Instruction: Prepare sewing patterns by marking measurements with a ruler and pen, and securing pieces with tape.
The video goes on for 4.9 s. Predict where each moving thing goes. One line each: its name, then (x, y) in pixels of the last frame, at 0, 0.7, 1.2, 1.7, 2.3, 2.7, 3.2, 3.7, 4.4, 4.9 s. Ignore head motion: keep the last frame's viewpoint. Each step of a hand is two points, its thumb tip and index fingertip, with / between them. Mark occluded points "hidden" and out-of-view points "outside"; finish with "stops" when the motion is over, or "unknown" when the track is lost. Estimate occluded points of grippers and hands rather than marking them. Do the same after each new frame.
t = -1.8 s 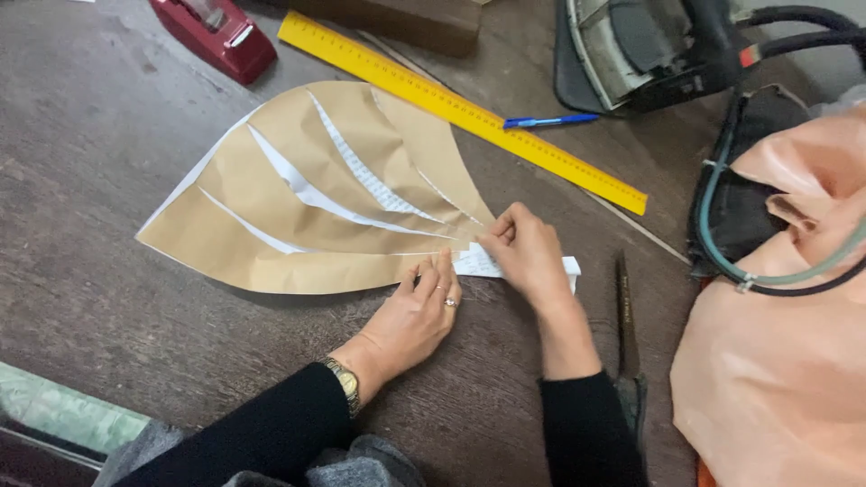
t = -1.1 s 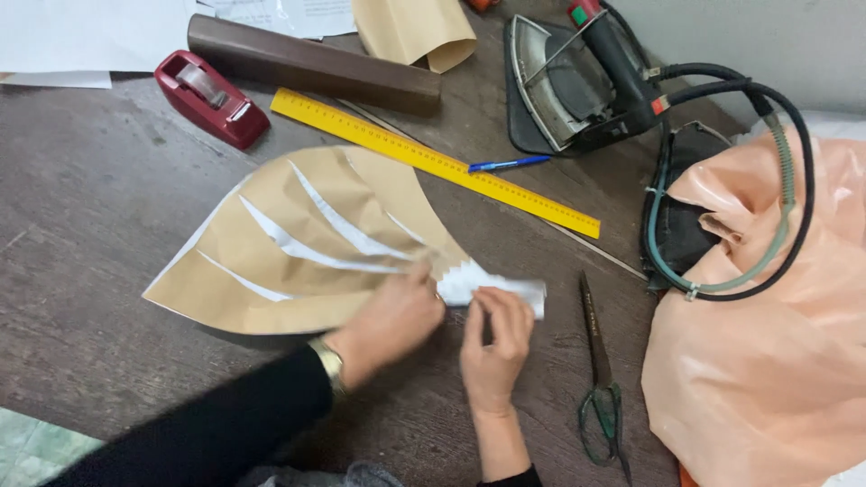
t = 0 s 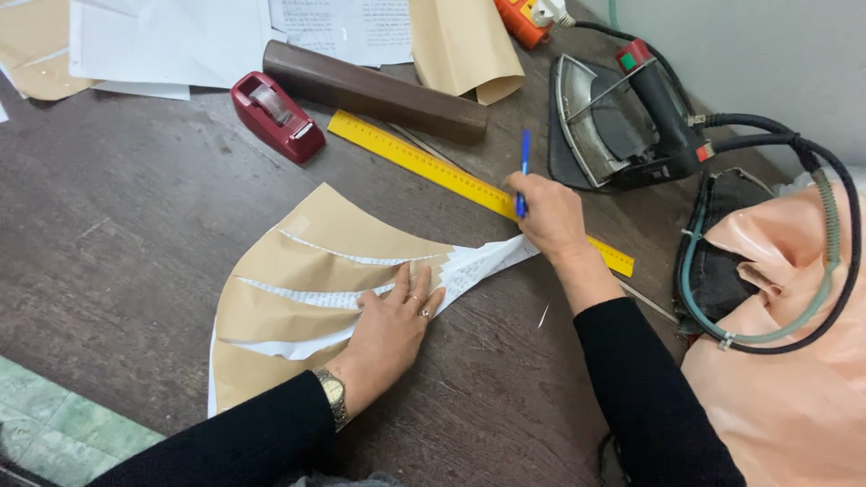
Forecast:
brown and white paper sewing pattern: (332, 298) (350, 325) (350, 325) (350, 325) (356, 320) (356, 322) (341, 326) (350, 354) (349, 348) (337, 335)
yellow ruler: (480, 193) (498, 191) (465, 232) (517, 276) (492, 280) (463, 278) (443, 275) (457, 255) (450, 240) (426, 275)
blue ballpoint pen: (524, 173) (531, 174) (516, 186) (552, 275) (521, 296) (494, 295) (465, 277) (487, 260) (477, 249) (457, 278)
left hand: (413, 324)/(438, 293) (346, 241)/(358, 193) (374, 286)/(376, 234) (376, 240)/(377, 193) (398, 249)/(389, 210) (384, 236)/(371, 208) (372, 247)/(360, 214) (327, 236)/(312, 235) (367, 266)/(356, 241) (312, 240)/(289, 243)
right hand: (517, 198)/(510, 190) (526, 200)/(520, 199) (487, 220)/(484, 203) (504, 284)/(526, 254) (475, 303)/(499, 273) (453, 310)/(471, 280) (436, 297)/(448, 264) (452, 277)/(468, 245) (452, 268)/(465, 236) (435, 306)/(442, 273)

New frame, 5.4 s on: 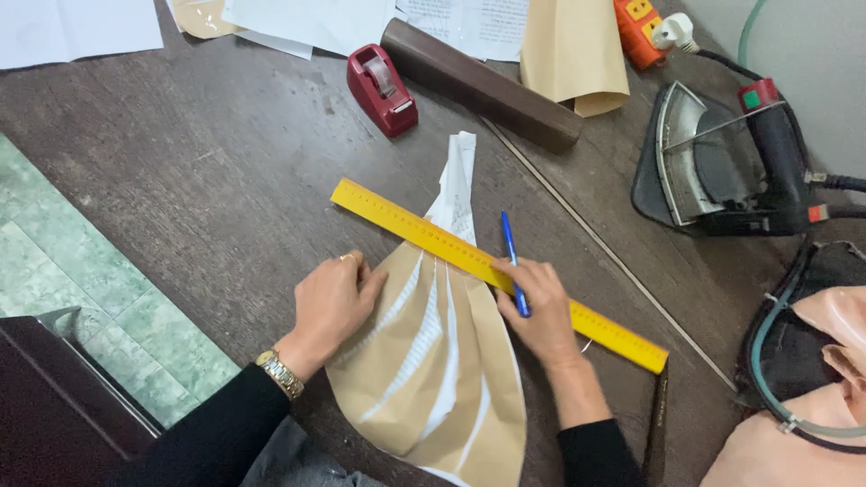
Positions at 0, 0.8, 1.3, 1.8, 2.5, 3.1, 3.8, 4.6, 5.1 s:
brown and white paper sewing pattern: (433, 345) (472, 362) stops
yellow ruler: (494, 273) (478, 286) (471, 279) (472, 277) (477, 277) stops
blue ballpoint pen: (514, 264) (501, 283) (511, 283) (516, 281) (521, 285) stops
left hand: (385, 275)/(361, 290) (427, 284)/(440, 264) (433, 275)/(438, 265) (433, 270)/(440, 261) (436, 267)/(446, 262) (436, 269)/(447, 262) (436, 272)/(445, 264) stops
right hand: (499, 294)/(493, 264) (485, 306)/(483, 283) (479, 300)/(490, 283) (481, 297)/(493, 281) (489, 301)/(497, 286) stops

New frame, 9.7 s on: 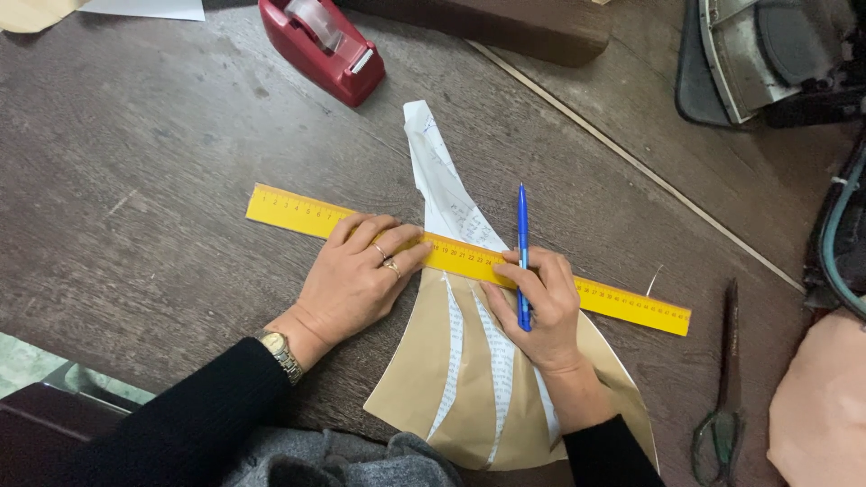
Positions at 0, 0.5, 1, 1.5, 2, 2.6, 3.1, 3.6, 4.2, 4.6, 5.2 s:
blue ballpoint pen: (522, 257) (522, 259) (524, 257) (524, 257) (523, 256) (498, 243) (508, 235) (540, 236) stops
right hand: (489, 281)/(498, 273) (488, 282)/(498, 278) (490, 280)/(500, 276) (489, 280)/(501, 274) (489, 280)/(499, 272) (493, 237)/(479, 229) (490, 229)/(481, 229) (523, 231)/(517, 237) (525, 227)/(520, 236) (518, 226)/(519, 236) (519, 237)/(501, 216)

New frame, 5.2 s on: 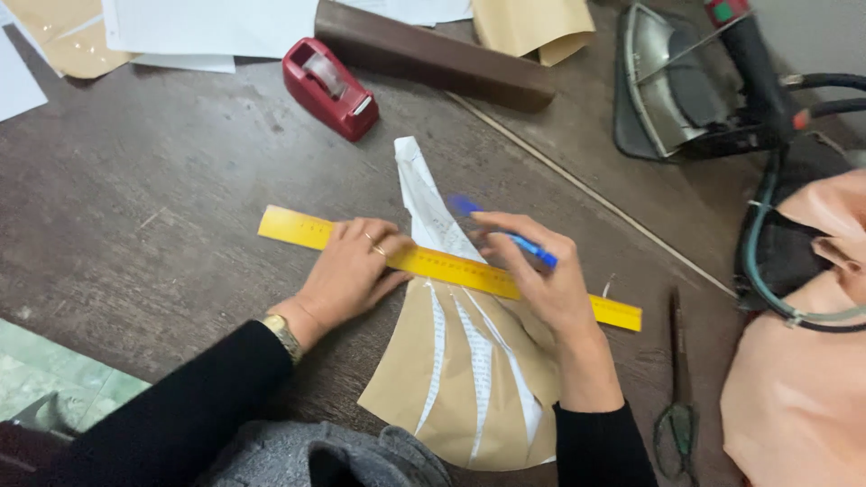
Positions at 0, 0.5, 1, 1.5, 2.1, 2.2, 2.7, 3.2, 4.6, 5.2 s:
brown and white paper sewing pattern: (467, 352) (467, 352) (457, 337) (429, 297) (345, 231) (322, 246) (302, 252) (320, 256) (332, 252) (336, 255)
yellow ruler: (449, 268) (445, 289) (573, 270) (586, 284) (615, 283) stops
blue ballpoint pen: (506, 233) (515, 256) (594, 274) (614, 307) (561, 338) (564, 337) (563, 325) (552, 305) (561, 320) (561, 320)
left hand: (406, 276)/(407, 246) (408, 295)/(386, 277) (379, 331)/(353, 303) (378, 244)/(384, 227) (407, 147)/(430, 133) (373, 166)/(400, 134) (191, 160)/(191, 156) (255, 187)/(247, 195) (361, 131)/(328, 150) (375, 139)/(339, 159)
right hand: (490, 237)/(474, 221) (490, 289)/(490, 252) (554, 270)/(581, 255) (588, 298)/(597, 281) (521, 328)/(544, 315) (525, 330)/(549, 316) (522, 319)/(548, 307) (506, 311)/(537, 298) (454, 315)/(431, 312) (486, 314)/(463, 313)

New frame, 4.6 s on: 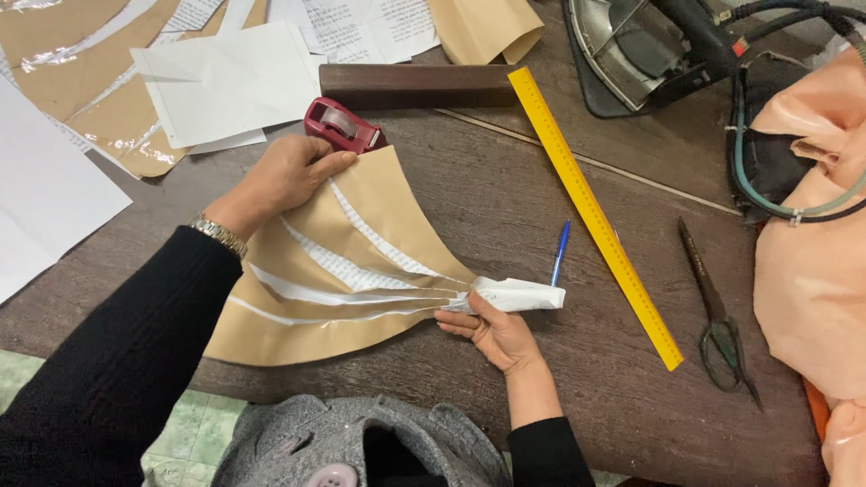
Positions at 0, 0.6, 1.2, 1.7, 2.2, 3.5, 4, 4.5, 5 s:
brown and white paper sewing pattern: (352, 264) (357, 267) (369, 274) (383, 261) (375, 257) (360, 274) (351, 278) stops
left hand: (350, 154)/(327, 178) (364, 158)/(338, 183) (379, 157)/(359, 183) (403, 151)/(375, 174) (390, 141)/(365, 166) (342, 168)/(332, 156) (441, 296)/(455, 268) stops
right hand: (470, 289)/(450, 292) (501, 284)/(480, 289) (523, 280)/(491, 267) (496, 286)/(469, 298) (504, 282)/(479, 288) (494, 282)/(492, 306) (498, 282)/(492, 295) (464, 293)/(467, 271) (506, 275)/(507, 256)

